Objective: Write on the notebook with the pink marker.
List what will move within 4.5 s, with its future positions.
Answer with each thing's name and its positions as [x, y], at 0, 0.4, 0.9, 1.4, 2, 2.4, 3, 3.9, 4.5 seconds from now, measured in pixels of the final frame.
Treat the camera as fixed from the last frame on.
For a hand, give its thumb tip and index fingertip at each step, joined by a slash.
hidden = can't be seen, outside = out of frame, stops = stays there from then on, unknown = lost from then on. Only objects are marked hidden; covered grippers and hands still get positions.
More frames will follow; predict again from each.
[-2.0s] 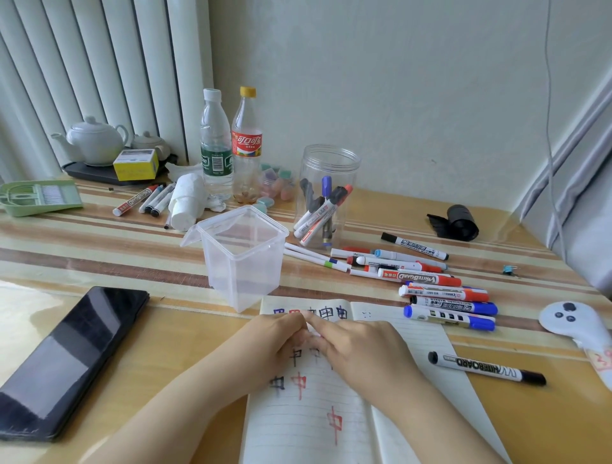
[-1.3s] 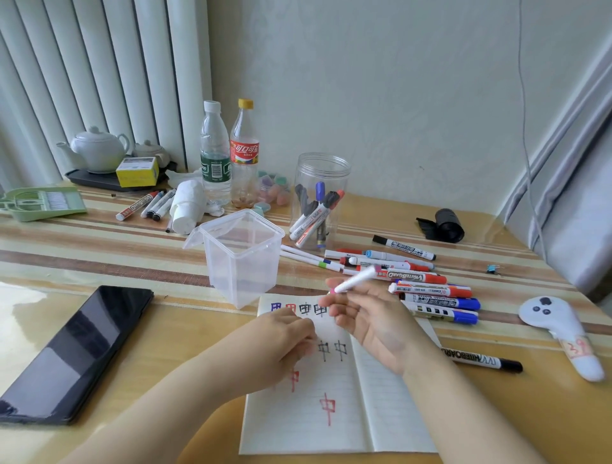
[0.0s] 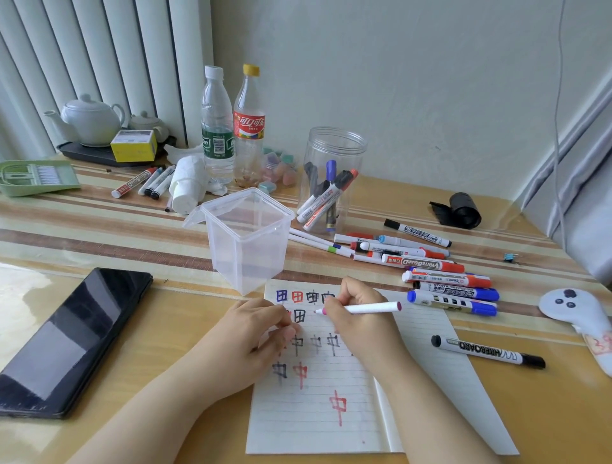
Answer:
thin white marker with pink band: [363, 308] [365, 308] [371, 308] [367, 308] [363, 297] [343, 309] [134, 268] outside hidden
left hand: [294, 329]/[297, 334] [294, 329]/[298, 334] [294, 329]/[294, 335] [295, 328]/[296, 333] [297, 320]/[294, 322] [303, 329]/[292, 336] [76, 303]/[81, 300] outside outside
right hand: [327, 299]/[347, 314] [333, 303]/[351, 313] [336, 300]/[356, 313] [331, 298]/[349, 313] [329, 280]/[344, 307] [308, 294]/[324, 325] [208, 271]/[225, 252] outside outside

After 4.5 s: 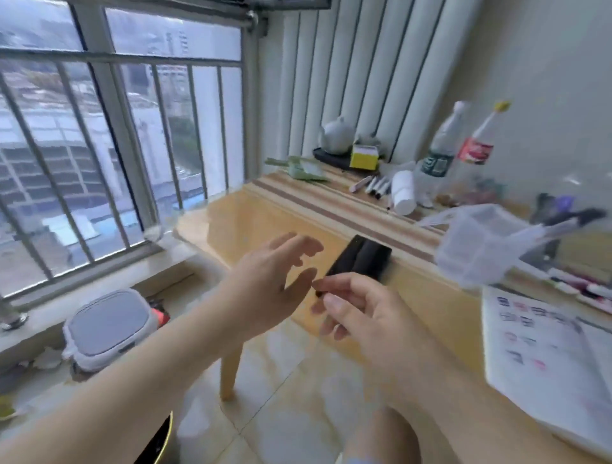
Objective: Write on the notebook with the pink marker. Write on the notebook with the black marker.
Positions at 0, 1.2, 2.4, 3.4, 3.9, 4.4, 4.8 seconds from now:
left hand: [317, 268]/[325, 248] outside [583, 323]/[557, 329] [559, 342]/[552, 339] [558, 349]/[550, 346] stops
right hand: [324, 293]/[310, 284] outside [592, 325]/[577, 293] [555, 301]/[574, 324] [562, 315]/[591, 335] [562, 315]/[591, 335] [569, 326]/[604, 342]

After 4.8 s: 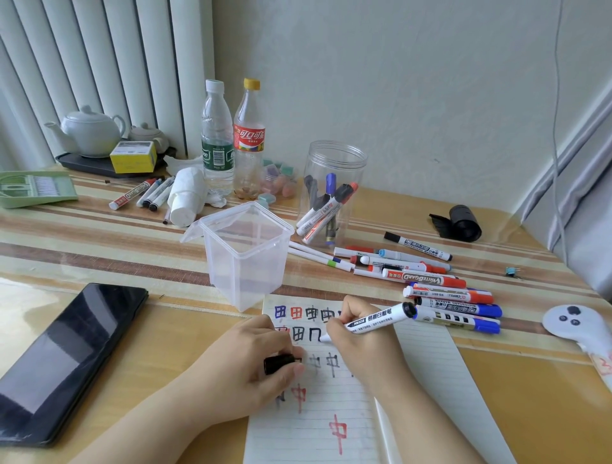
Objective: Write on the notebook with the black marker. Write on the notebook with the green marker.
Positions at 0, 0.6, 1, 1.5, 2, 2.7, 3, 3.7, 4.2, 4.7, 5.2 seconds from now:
black whiteboard marker: [371, 321] [370, 321] [381, 320] [367, 325] [361, 320] [360, 236] [385, 115] [327, 196] stops
thin white marker with green band: [319, 260] [319, 260] [319, 260] [319, 260] [319, 260] [319, 260] [319, 260] [319, 260] [317, 257] [354, 230] [357, 304]
left hand: [305, 369]/[309, 363] [304, 367]/[308, 360] [304, 354]/[299, 339] [300, 349]/[290, 342] [327, 354]/[306, 349] [360, 254]/[339, 250] [347, 182]/[344, 162] [331, 213]/[334, 193] [326, 298]/[330, 289] [329, 280]/[327, 275] [328, 293]/[325, 304]
right hand: [331, 321]/[352, 334] [325, 320]/[345, 334] [328, 304]/[352, 328] [317, 324]/[331, 340] [304, 326]/[330, 342] [358, 246]/[357, 225] [411, 91]/[428, 70] [360, 168]/[353, 171] [338, 259]/[334, 257] [353, 260]/[354, 258] [353, 304]/[365, 314]

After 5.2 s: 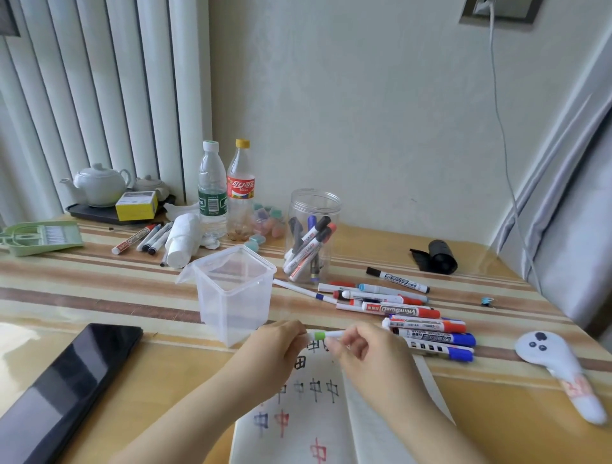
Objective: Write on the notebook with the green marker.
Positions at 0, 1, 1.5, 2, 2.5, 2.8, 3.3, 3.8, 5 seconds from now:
thin white marker with green band: [330, 335] [361, 340] [369, 334] [352, 353] [354, 356] [352, 358] [356, 358] [358, 358] [367, 343]
left hand: [306, 326]/[304, 336] [273, 343]/[270, 351] [330, 403]/[330, 397] [320, 415]/[330, 400] [319, 416]/[329, 400] [317, 416]/[329, 399] [319, 413]/[330, 399] [319, 411]/[329, 400] [305, 364]/[305, 373]
right hand: [328, 335]/[340, 344] [360, 337]/[345, 306] [329, 321]/[324, 327] [316, 344]/[328, 353] [322, 352]/[338, 365] [319, 346]/[337, 364] [322, 349]/[340, 365] [325, 352]/[343, 365] [325, 336]/[345, 357]

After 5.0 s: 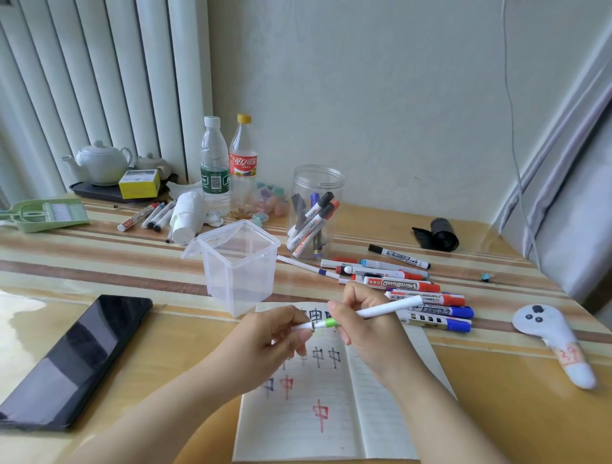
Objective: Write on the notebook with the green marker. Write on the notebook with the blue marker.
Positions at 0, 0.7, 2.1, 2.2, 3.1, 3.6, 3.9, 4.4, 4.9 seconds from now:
thin white marker with green band: [369, 312] [346, 284] [309, 193] stops
thin white marker with blue band: [308, 267] [308, 267] [308, 267] [308, 267] [308, 267] [303, 264] [301, 263] [343, 287] [331, 326]
lined notebook: [352, 383] [352, 383] [348, 334] [342, 346] [352, 384] stops
left hand: [309, 330]/[310, 338] [312, 300]/[305, 318] [315, 284]/[325, 280] [305, 309]/[315, 306] [295, 297]/[302, 299] [294, 326]/[298, 330] [294, 323]/[299, 328] [316, 304]/[313, 300] [326, 316]/[321, 323]
right hand: [328, 304]/[347, 322] [317, 279]/[323, 307] [343, 209]/[337, 201] [335, 253]/[330, 257] [301, 362]/[288, 339] [326, 266]/[324, 267] [320, 268]/[322, 269] [316, 304]/[311, 309] [326, 333]/[327, 334]

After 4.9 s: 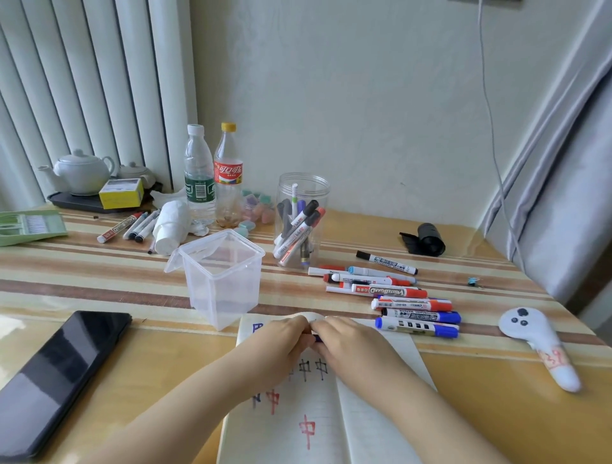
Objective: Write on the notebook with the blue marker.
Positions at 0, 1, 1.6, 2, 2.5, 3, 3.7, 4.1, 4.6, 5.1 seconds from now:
thin white marker with blue band: [317, 338] [368, 334] [356, 323] [352, 328] [348, 329] [354, 330] [351, 331] [366, 331] [352, 331] [335, 329]
left hand: [312, 326]/[307, 333] [311, 343]/[302, 341] [312, 386]/[323, 363] [317, 382]/[321, 370] [318, 372]/[321, 369] [316, 376]/[322, 366] [316, 376]/[322, 365] [308, 358]/[303, 358] [301, 348]/[295, 356] [300, 346]/[291, 358]
right hand: [313, 344]/[314, 344] [356, 311]/[346, 274] [342, 302]/[331, 319] [322, 327]/[336, 336] [325, 332]/[343, 343] [335, 331]/[351, 340] [331, 331]/[348, 342] [338, 327]/[356, 338] [318, 324]/[339, 342] [300, 331]/[321, 344]

